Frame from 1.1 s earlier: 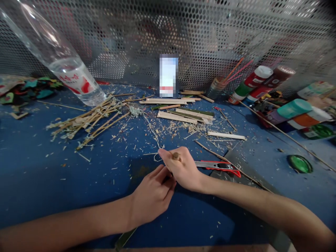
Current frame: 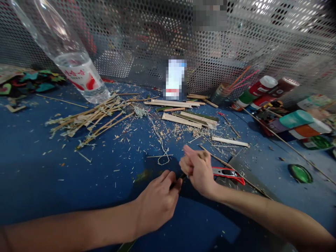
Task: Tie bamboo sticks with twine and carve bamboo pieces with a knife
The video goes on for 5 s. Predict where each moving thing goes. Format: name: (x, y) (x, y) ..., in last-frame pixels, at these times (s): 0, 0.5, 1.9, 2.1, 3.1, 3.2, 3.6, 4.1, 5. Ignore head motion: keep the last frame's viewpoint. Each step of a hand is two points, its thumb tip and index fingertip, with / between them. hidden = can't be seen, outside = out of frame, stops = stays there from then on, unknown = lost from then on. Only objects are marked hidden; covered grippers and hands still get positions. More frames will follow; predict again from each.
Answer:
wooden-handled carving knife: (196, 162) (202, 173) (205, 166) (205, 166) (179, 153) (186, 155) (177, 153) (218, 166) (202, 170)
left hand: (177, 188)/(182, 183) (176, 192)/(181, 185) (176, 189)/(181, 184) (176, 189)/(182, 182) (174, 192)/(180, 183) (175, 190)/(181, 182) (175, 189)/(181, 184) (171, 188)/(180, 180) (170, 188)/(179, 182)
right hand: (182, 144)/(196, 165) (187, 163)/(199, 185) (197, 149)/(208, 173) (197, 150)/(207, 174) (164, 144)/(183, 161) (169, 144)/(188, 163) (160, 144)/(179, 160) (205, 145)/(216, 172) (186, 155)/(200, 178)

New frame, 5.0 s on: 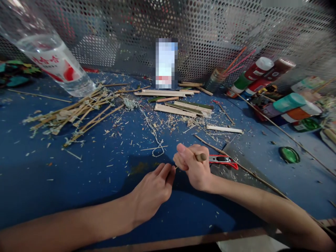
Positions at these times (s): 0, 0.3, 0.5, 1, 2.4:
wooden-handled carving knife: (195, 159) (194, 152) (190, 149) (187, 152) (199, 156)
right hand: (178, 145)/(194, 167) (175, 140)/(190, 162) (173, 135)/(187, 159) (168, 138)/(183, 160) (185, 143)/(197, 164)

